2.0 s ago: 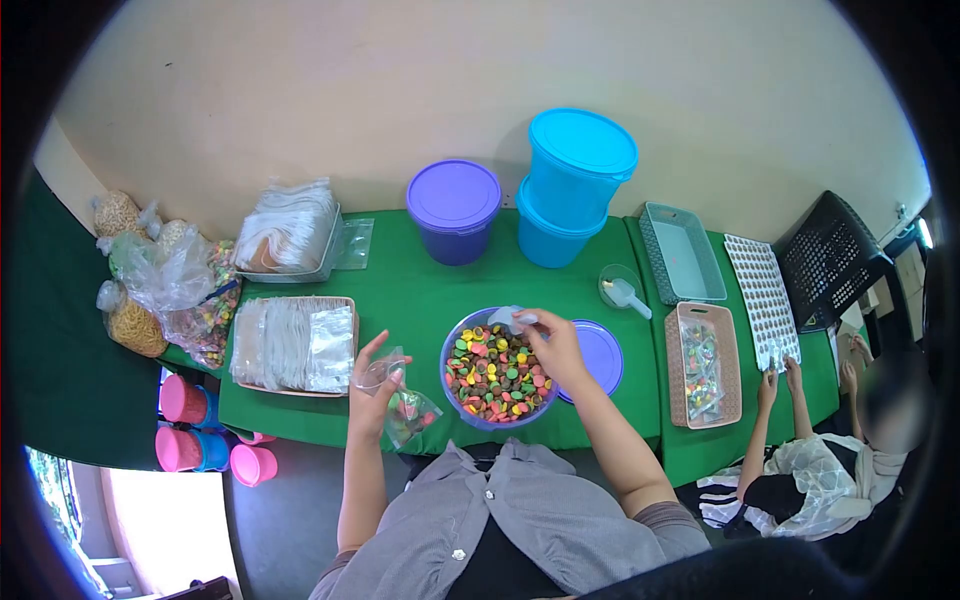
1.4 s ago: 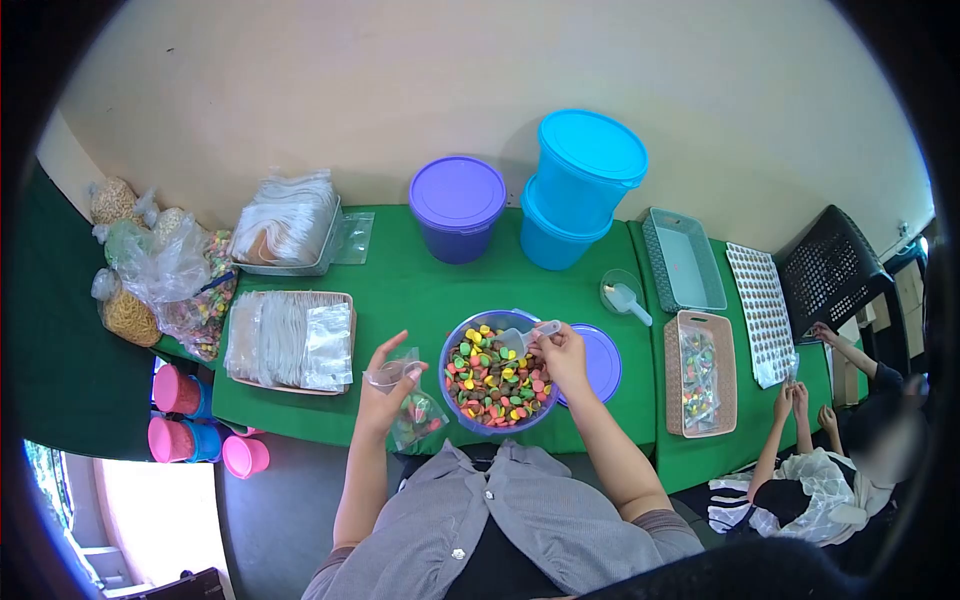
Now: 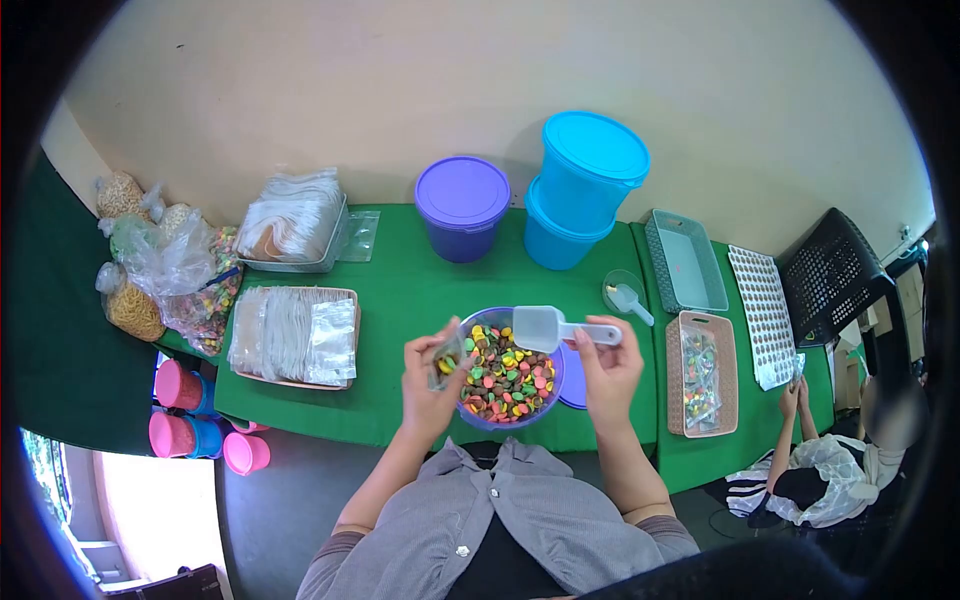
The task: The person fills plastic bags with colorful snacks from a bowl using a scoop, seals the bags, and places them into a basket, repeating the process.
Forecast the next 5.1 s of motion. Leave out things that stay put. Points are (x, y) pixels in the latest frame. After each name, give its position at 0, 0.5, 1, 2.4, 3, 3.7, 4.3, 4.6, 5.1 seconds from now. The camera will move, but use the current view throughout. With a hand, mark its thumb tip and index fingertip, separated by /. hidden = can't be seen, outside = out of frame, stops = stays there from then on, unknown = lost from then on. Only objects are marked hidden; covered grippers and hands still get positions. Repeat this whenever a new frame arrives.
translucent plastic scoop: (558, 330) (535, 360) (548, 357) stops
clear zip bag: (449, 360) (469, 373) (537, 393) (677, 353) (704, 357) stops
clear zip bag: hidden hidden hidden hidden (339, 337) (540, 372) (516, 383) (523, 402) (508, 388)
left hand: (470, 365)/(448, 334) (462, 367)/(459, 352) (524, 390)/(526, 385) (526, 342)/(518, 308) (344, 357)/(334, 345) (532, 418)/(534, 362) (505, 398)/(504, 361) (532, 438)/(549, 369) (522, 408)/(515, 375)
right hand: (576, 336)/(589, 320) (550, 348)/(565, 331) (548, 389)/(546, 382) (672, 373)/(682, 360) (677, 363)/(692, 355) (555, 375)/(544, 364) (547, 389)/(553, 358) (530, 403)/(533, 389) (534, 390)/(535, 373)

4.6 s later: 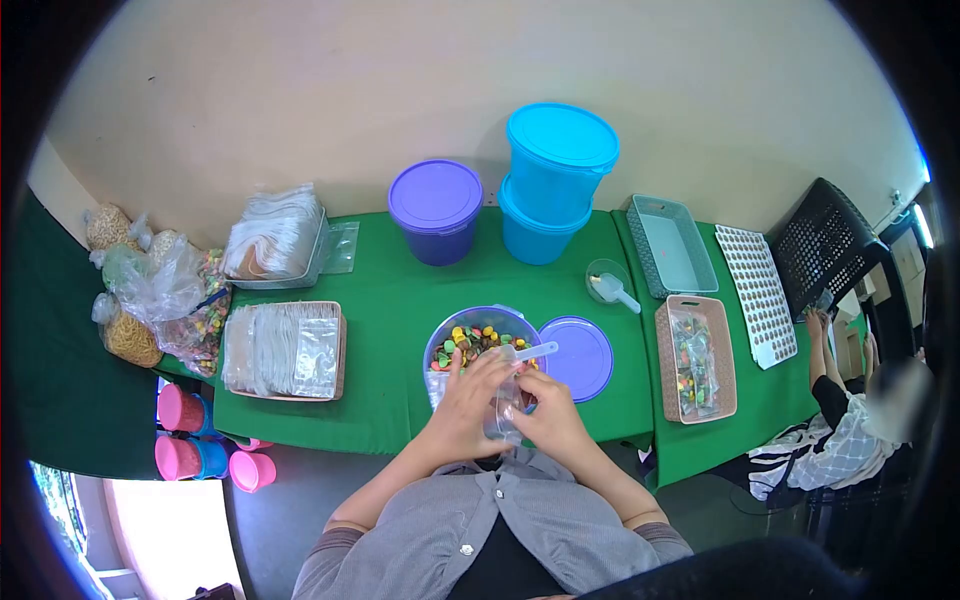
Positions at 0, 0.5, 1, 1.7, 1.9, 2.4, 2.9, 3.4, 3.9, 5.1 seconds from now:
translucent plastic scoop: (519, 355) (519, 355) (519, 355) (500, 344) (476, 328) (482, 333) (498, 333) (500, 342) (497, 352) (531, 334)
clear zip bag: (498, 402) (482, 389) (444, 389) (417, 354) (422, 348) (420, 351) (420, 353) (420, 352) (420, 352) (446, 362)
left hand: (511, 437)/(519, 368) (499, 408)/(487, 376) (433, 401)/(413, 352) (437, 354)/(407, 330) (440, 348)/(411, 329) (438, 349)/(410, 330) (436, 349)/(411, 331) (438, 352)/(411, 331) (438, 351)/(410, 331) (469, 379)/(455, 333)
right hand: (505, 403)/(508, 388) (507, 389)/(508, 372) (465, 424)/(463, 360) (509, 340)/(503, 333) (490, 332)/(482, 324) (494, 335)/(489, 331) (503, 326)/(500, 325) (505, 330)/(504, 330) (511, 340)/(507, 340) (565, 319)/(559, 317)

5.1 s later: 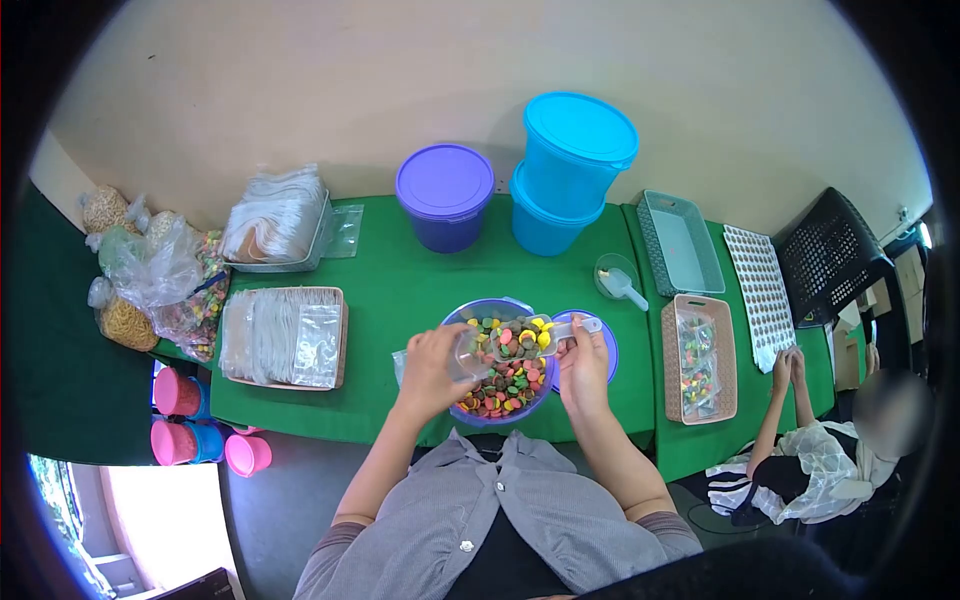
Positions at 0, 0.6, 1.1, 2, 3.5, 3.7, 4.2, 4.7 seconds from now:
clear zip bag: (454, 358) (490, 356) (453, 342) (505, 379) (496, 363) (558, 305) (493, 369) (717, 319)
left hand: (477, 377)/(466, 330) (515, 379)/(495, 329) (462, 333)/(434, 291) (492, 355)/(497, 355) (445, 334)/(470, 332) (451, 339)/(482, 330) (490, 363)/(498, 356) (283, 312)/(259, 302)
right hand: (579, 320)/(572, 317) (559, 321)/(566, 301) (574, 314)/(574, 303) (515, 356)/(513, 355) (546, 376)/(537, 397) (591, 343)/(572, 369) (546, 377)/(535, 397) (719, 346)/(716, 343)

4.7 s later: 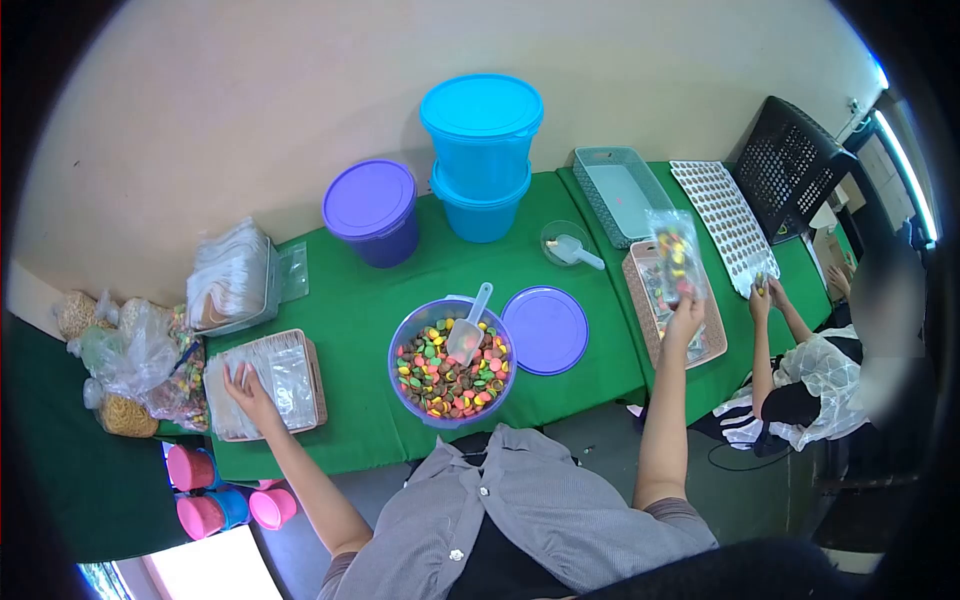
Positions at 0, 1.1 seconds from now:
clear zip bag: (285, 381) (443, 385)
left hand: (247, 367)/(225, 364) (418, 375)/(406, 362)
right hand: (685, 286)/(683, 283) (463, 391)/(456, 381)

